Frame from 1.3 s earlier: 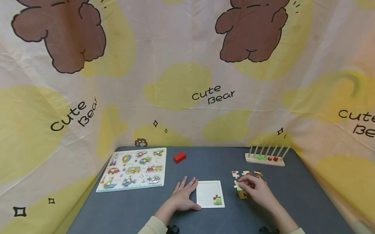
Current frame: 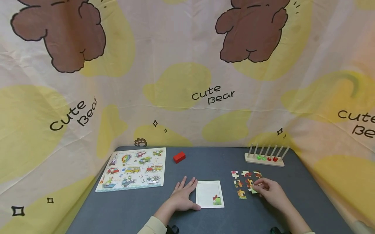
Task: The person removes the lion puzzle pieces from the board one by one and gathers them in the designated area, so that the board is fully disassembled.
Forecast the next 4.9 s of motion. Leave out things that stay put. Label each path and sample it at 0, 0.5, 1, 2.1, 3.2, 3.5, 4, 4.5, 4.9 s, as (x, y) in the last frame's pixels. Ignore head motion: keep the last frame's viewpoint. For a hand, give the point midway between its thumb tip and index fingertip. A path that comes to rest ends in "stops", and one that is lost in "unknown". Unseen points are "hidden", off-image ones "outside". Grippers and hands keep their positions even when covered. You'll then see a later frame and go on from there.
right hand: (251, 187) (252, 191) (252, 192) (246, 184) (226, 185) (221, 185) (214, 190) (212, 197) (213, 200)

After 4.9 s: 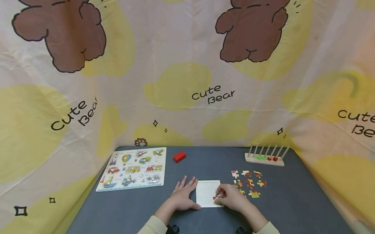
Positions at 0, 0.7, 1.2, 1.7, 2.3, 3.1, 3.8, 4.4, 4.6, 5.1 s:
green and red corner puzzle piece: (216, 200) (216, 199) (219, 197) (224, 191) (229, 190) (234, 190) (241, 190) (248, 191) (251, 191) (262, 192)
right hand: (213, 200) (212, 198) (214, 192) (220, 188) (226, 186) (231, 186) (238, 186) (245, 186) (249, 187) (260, 187)

